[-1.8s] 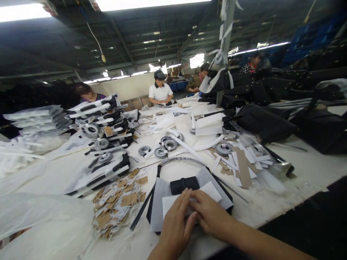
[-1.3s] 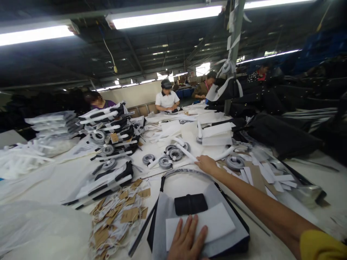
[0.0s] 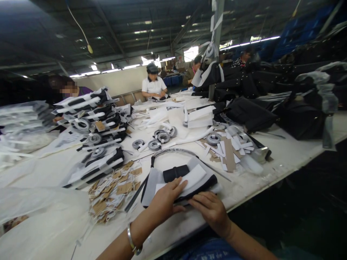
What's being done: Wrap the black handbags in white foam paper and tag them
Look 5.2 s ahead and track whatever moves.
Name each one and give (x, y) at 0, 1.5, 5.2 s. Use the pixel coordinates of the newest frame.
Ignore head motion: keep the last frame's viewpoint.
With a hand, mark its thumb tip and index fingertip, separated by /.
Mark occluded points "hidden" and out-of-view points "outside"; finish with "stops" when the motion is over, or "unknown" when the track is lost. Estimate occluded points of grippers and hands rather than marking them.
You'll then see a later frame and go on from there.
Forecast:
black handbag with foam wrapping: (180, 182) (179, 184) (172, 178)
left hand: (182, 212)/(187, 182) (186, 196)/(199, 186) (175, 189)/(189, 176)
right hand: (197, 206)/(189, 203) (211, 191)/(209, 187) (237, 151)/(228, 150)

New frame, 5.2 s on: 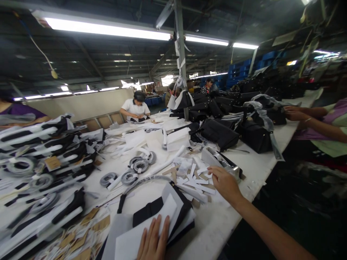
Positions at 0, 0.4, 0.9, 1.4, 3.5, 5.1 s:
black handbag with foam wrapping: (147, 227) (134, 224) (139, 222) (138, 222) hidden (126, 234)
pile of white and cardboard strips: (194, 181) (194, 178) (189, 174) (196, 176) (199, 177) (199, 177)
left hand: (152, 244)/(168, 221) (142, 235)/(141, 214) (144, 236)/(146, 215) (144, 239)/(151, 216) unknown
right hand: (214, 174)/(206, 174) (179, 204)/(172, 193) (194, 171)/(193, 172) (188, 144)/(189, 144) (215, 173)/(218, 176) (187, 220)/(185, 201)

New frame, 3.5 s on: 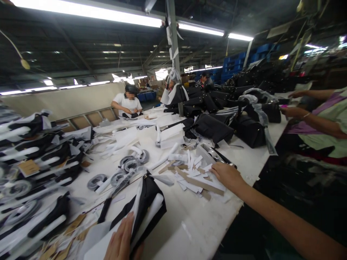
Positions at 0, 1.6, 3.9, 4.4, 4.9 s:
black handbag with foam wrapping: hidden (111, 247) (133, 244) (136, 245) (134, 249)
right hand: (210, 171)/(212, 174) (180, 223)/(178, 203) outside (155, 206)/(154, 205) (152, 188)/(155, 184)

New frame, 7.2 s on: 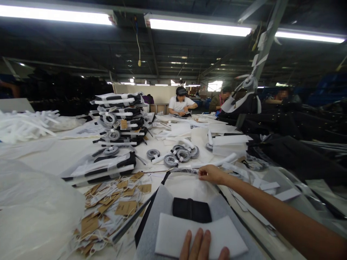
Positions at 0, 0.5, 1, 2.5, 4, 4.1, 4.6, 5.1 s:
black handbag with foam wrapping: hidden hidden hidden (195, 230) (197, 231) (198, 230) (199, 225) (199, 217)
right hand: (198, 178)/(201, 178) (203, 173)/(198, 172) (207, 181)/(199, 179) outside outside outside outside outside

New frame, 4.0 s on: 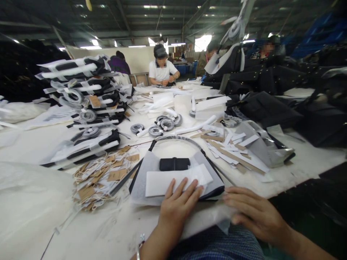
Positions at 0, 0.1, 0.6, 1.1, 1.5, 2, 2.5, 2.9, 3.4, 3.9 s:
black handbag with foam wrapping: (176, 177) (176, 176) (177, 173) (177, 168) (177, 168) (178, 173) stops
thin translucent foam paper strip: (223, 215) (221, 218) (219, 222) (228, 213) (220, 209) (219, 222) (222, 233) (207, 181) (202, 174) (202, 170)
left hand: (195, 198)/(202, 188) (195, 198)/(202, 188) (179, 191)/(199, 177) (181, 182)/(196, 165) (180, 185)/(198, 168) (192, 188)/(203, 178) (197, 191)/(205, 181) (199, 194)/(203, 186) (196, 190)/(199, 184) (197, 191)/(207, 181)
right hand: (231, 212)/(223, 200) (231, 232)/(221, 214) (239, 251)/(222, 241) (223, 228)/(226, 200) (223, 227)/(215, 208) (235, 237)/(219, 228) (243, 253)/(224, 243) (212, 177)/(201, 179) (197, 168)/(197, 171) (198, 167)/(200, 165)

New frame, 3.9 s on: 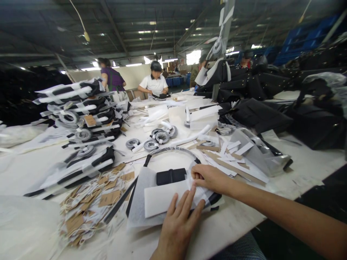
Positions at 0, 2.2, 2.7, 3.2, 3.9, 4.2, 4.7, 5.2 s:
right hand: (195, 182)/(196, 180) (294, 175)/(291, 180) (266, 211)/(256, 211) (197, 188)/(200, 184) (196, 188)/(195, 178) (195, 187)/(193, 176) (199, 185)/(194, 175) (194, 179)/(190, 170)

